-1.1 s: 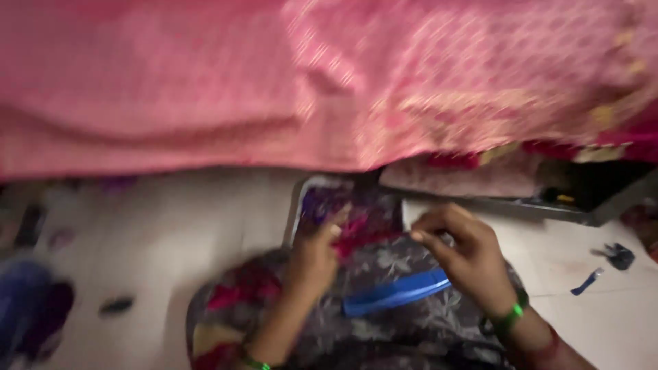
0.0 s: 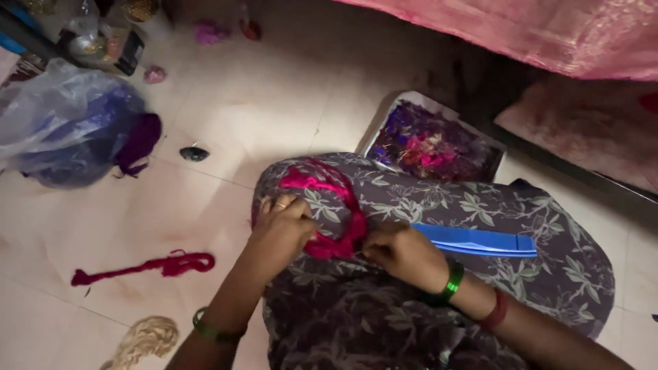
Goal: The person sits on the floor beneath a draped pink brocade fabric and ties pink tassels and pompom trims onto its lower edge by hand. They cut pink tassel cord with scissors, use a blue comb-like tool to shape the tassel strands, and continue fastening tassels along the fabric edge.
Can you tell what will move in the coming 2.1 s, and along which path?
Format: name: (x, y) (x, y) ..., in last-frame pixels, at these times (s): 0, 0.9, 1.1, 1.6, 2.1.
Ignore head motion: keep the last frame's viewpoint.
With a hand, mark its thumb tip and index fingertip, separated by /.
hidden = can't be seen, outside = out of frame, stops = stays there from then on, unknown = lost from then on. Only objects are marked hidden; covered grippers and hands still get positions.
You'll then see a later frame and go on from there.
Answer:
short pink thread bundle: hidden (389, 196) (538, 181) (600, 324) hidden
left hand: (311, 232)/(314, 229) (312, 209)/(315, 202) (315, 213)/(311, 206) (349, 191)/(356, 184) (476, 278)/(478, 267)
right hand: (369, 255)/(366, 250) (468, 205)/(467, 200) (627, 209)/(639, 216) (617, 326)/(618, 312) (512, 280)/(501, 269)

